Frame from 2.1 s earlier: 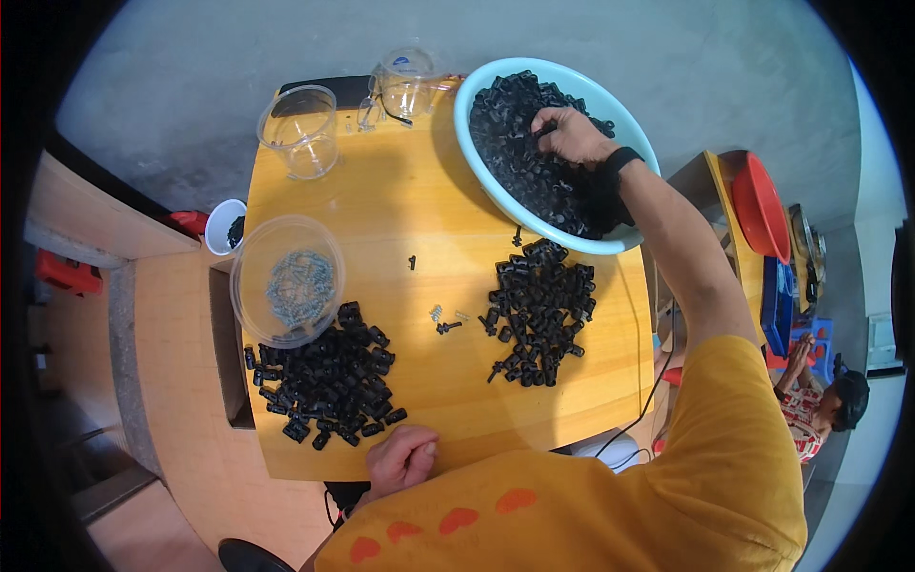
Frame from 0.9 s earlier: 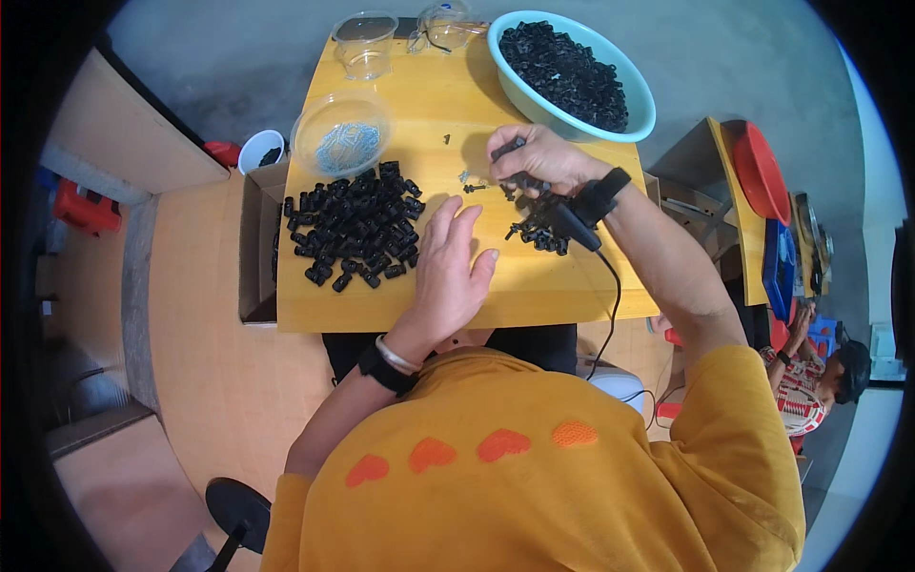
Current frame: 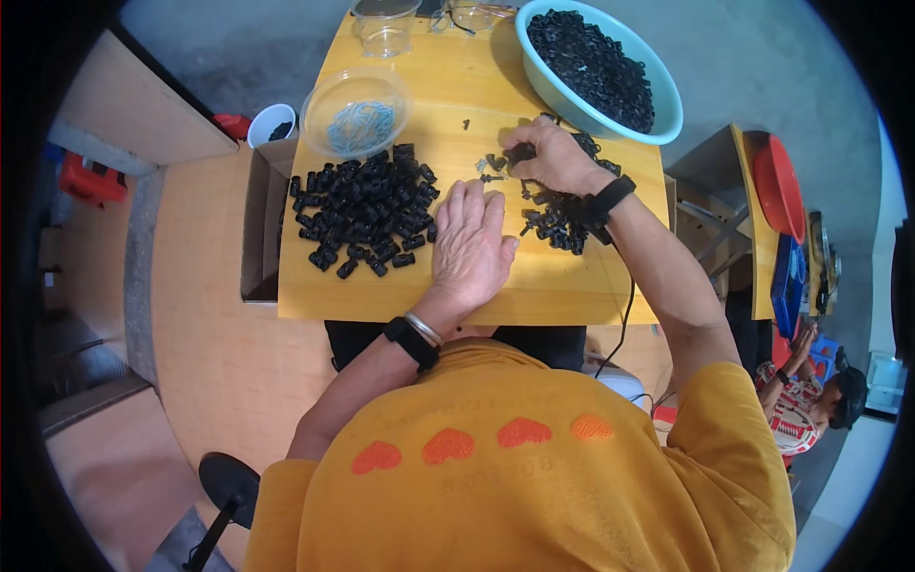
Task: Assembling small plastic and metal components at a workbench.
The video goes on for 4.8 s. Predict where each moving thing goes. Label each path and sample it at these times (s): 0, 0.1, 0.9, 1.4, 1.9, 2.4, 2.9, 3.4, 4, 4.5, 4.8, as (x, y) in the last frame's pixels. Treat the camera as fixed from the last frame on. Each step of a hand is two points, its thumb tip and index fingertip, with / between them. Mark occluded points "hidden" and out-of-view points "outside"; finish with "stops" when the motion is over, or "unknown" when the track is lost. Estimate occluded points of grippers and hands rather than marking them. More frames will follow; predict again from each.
small black plastic housing: hidden hidden hidden hidden hidden (491, 266) (477, 265) (471, 262) stops
right hand: (518, 173)/(510, 145) (517, 173)/(509, 139) (540, 125)/(525, 118) (585, 234)/(585, 235) (526, 214)/(528, 206) (504, 265)/(501, 283) (490, 257)/(484, 266) (533, 183)/(526, 182) (514, 183)/(513, 178) (504, 176)/(504, 170) (508, 173)/(509, 169)

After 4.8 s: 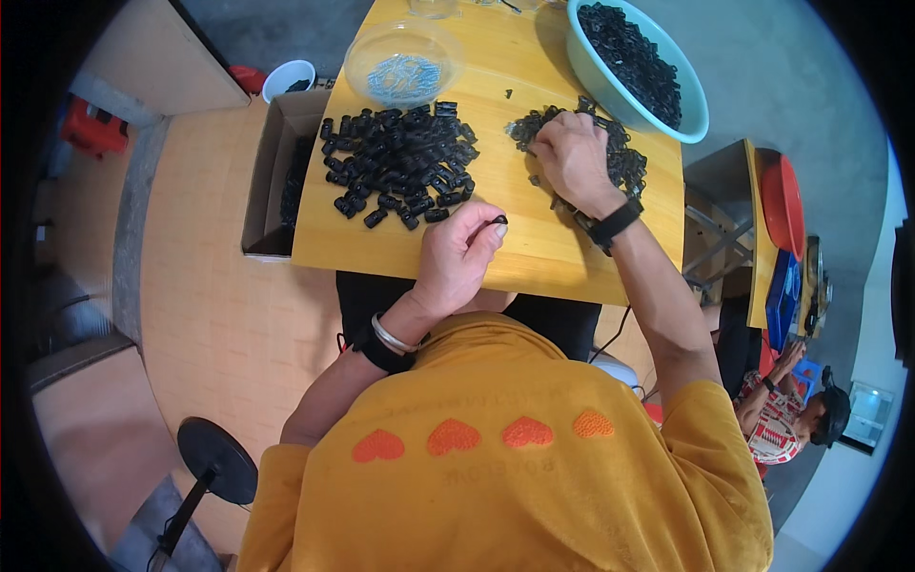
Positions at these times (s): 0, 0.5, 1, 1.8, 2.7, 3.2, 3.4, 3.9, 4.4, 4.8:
small black plastic housing: (499, 219) (514, 216) (521, 230) (524, 226) (511, 221) (543, 223) (543, 220) (539, 219) (541, 216) (534, 225)
small black plastic insert: (535, 180) (535, 180) (535, 180) (535, 180) (532, 178) (560, 215) (558, 215) (552, 213) hidden hidden
tiny metal spring: hidden (537, 200) (526, 227) hidden hidden hidden hidden hidden hidden hidden
left hand: (499, 228)/(500, 221) (516, 226)/(515, 213) (523, 240)/(526, 231) (524, 237)/(530, 229) (509, 228)/(514, 221) (541, 232)/(544, 224) (543, 230)/(547, 224) (541, 230)/(545, 224) (537, 222)/(540, 225) (532, 211)/(539, 223)
right hand: (543, 146)/(544, 142) (539, 207)/(539, 205) (531, 230)/(531, 225) (557, 213)/(550, 229) (543, 182)/(540, 176) (558, 216)/(556, 203) (557, 217)/(553, 205) (556, 215)/(554, 207) (553, 221)/(549, 215) (537, 247)/(547, 209)

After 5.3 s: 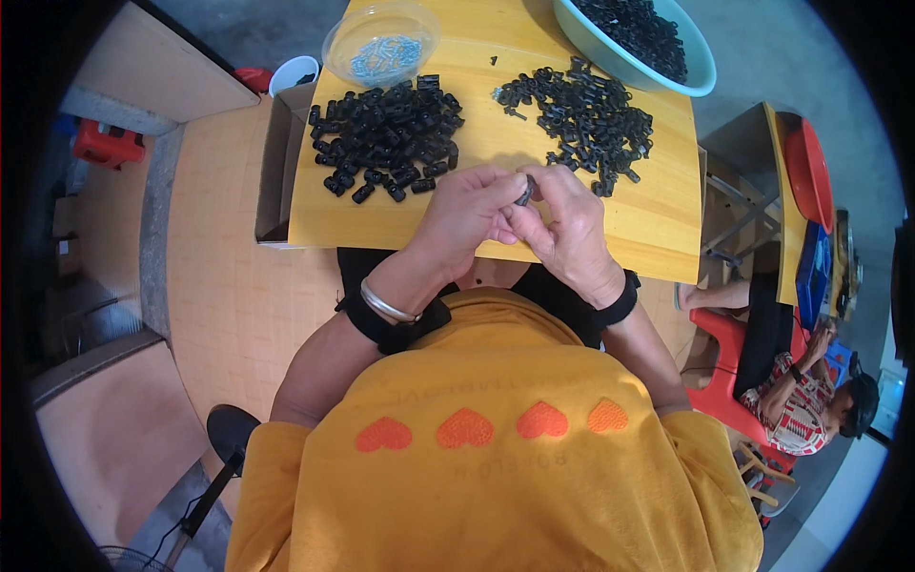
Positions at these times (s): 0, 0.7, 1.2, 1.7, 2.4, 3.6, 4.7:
pile of assembled black plastic pieces: (386, 136) (386, 136) (386, 136) (386, 136) (386, 136) (340, 137) (279, 151)
small black plastic housing: (525, 192) (527, 212) (522, 208) hidden hidden hidden hidden
left hand: (516, 178)/(526, 193) (526, 196)/(529, 219) (514, 190)/(516, 210) (420, 65)/(427, 70) (279, 137)/(285, 127) (394, 190)/(350, 96) (288, 152)/(245, 121)
right hand: (509, 211)/(524, 178) (508, 230)/(531, 205) (505, 225)/(518, 194) (523, 206)/(526, 177) (531, 187)/(533, 154) (416, 186)/(416, 77) (346, 114)/(342, 64)

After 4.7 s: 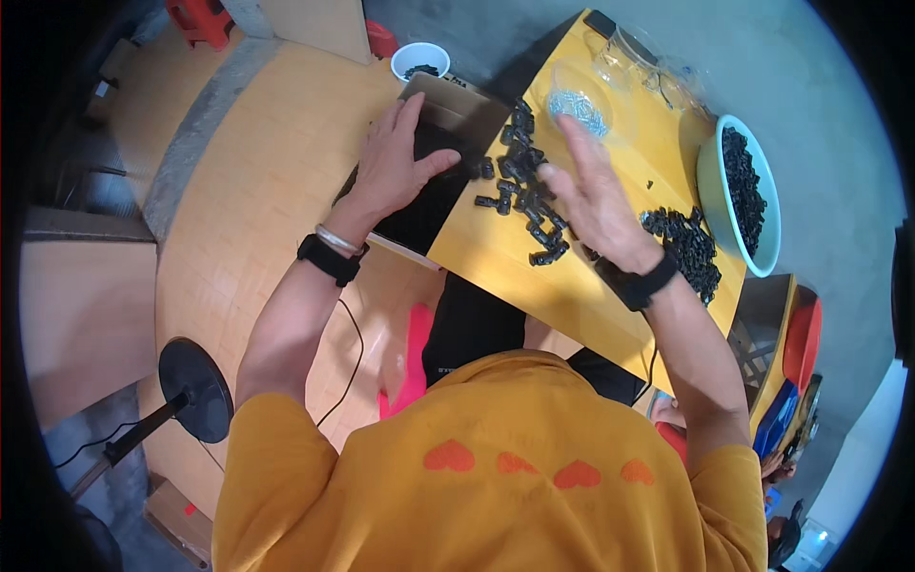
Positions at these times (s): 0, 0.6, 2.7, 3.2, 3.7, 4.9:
left hand: (449, 156)/(421, 95) (569, 292)/(593, 255) (501, 167)/(507, 122) (532, 192)/(539, 146) (597, 269)/(601, 230) (654, 285)/(658, 277)
right hand: (549, 171)/(563, 120) (616, 276)/(628, 241) (574, 159)/(574, 157) (651, 238)/(650, 236) (690, 231)/(689, 235) (670, 272)/(663, 281)

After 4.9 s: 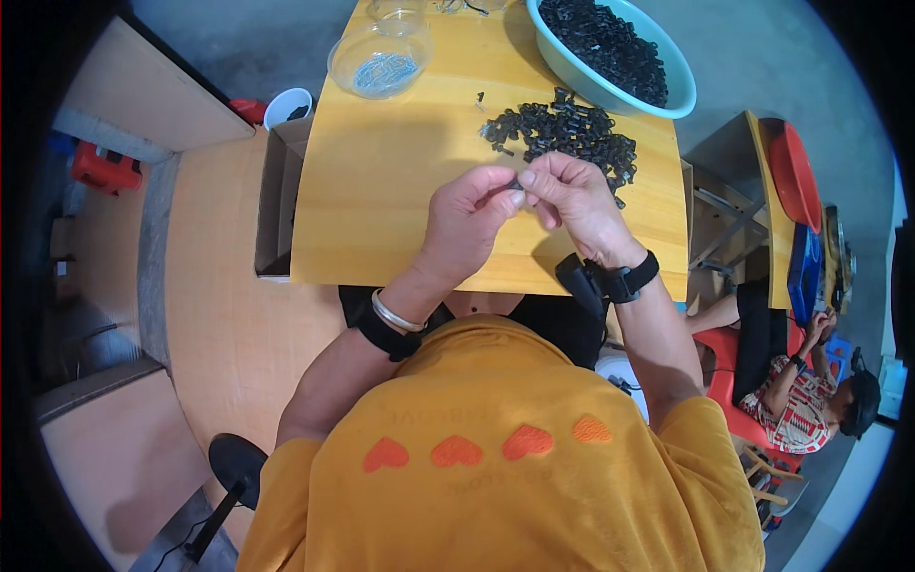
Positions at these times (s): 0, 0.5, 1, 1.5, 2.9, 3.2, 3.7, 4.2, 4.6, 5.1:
small black plastic housing: (515, 184) (501, 202) (468, 186) (472, 191) (470, 183) (477, 201) (474, 205) (487, 229) (494, 236) (495, 219)
tiny metal spring: hidden hidden hidden hidden (476, 181) (479, 194) (478, 201) hidden hidden hidden
left hand: (516, 195)/(520, 184) (500, 212)/(504, 196) (469, 193)/(473, 184) (472, 198)/(478, 185) (468, 193)/(470, 180) (475, 208)/(477, 195) (469, 214)/(475, 202) (484, 238)/(490, 227) (489, 243)/(497, 233) (488, 223)/(500, 216)
right hand: (526, 171)/(526, 185) (511, 202)/(507, 203) (517, 114)/(517, 112) (483, 105)/(489, 105) (483, 185)/(478, 181) (490, 197)/(488, 199) (481, 208)/(484, 206) (495, 229)/(498, 232) (504, 231)/(498, 236) (525, 214)/(516, 210)

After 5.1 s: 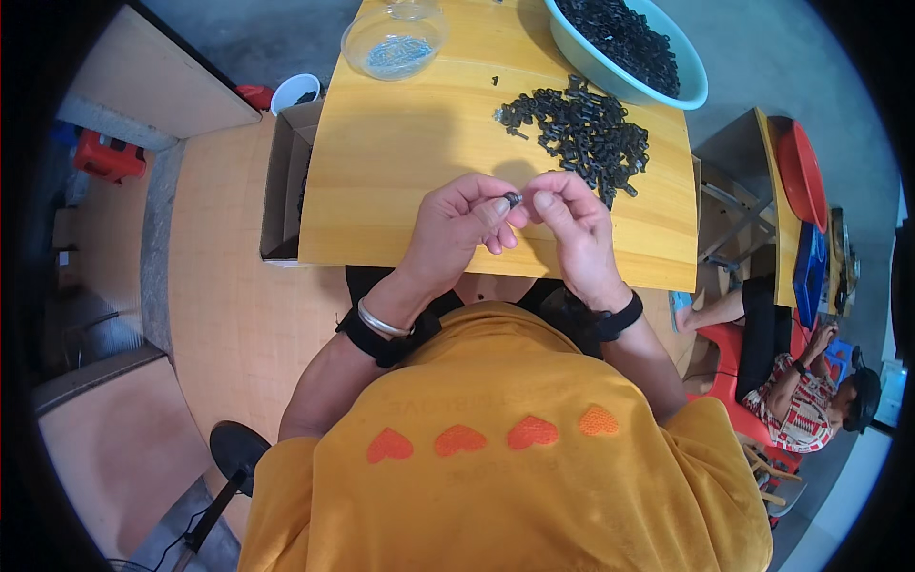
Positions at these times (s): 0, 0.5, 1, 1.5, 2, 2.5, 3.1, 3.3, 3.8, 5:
small black plastic housing: (510, 199) (509, 206) (518, 208) (521, 213) (525, 223) (527, 231) (512, 160) (507, 166) (508, 171) (500, 155)
left hand: (503, 202)/(515, 196) (501, 211)/(507, 201) (512, 213)/(518, 208) (514, 213)/(522, 213) (520, 222)/(526, 222) (522, 226)/(528, 225) (508, 161)/(513, 161) (501, 167)/(507, 167) (502, 174)/(510, 172) (492, 155)/(502, 151)
right hand: (541, 194)/(531, 190) (524, 215)/(521, 206) (529, 215)/(528, 210) (532, 216)/(529, 213) (537, 223)/(536, 218) (542, 240)/(540, 234) (598, 136)/(595, 136) (585, 114)/(581, 107) (556, 107)/(547, 95) (549, 142)/(551, 135)

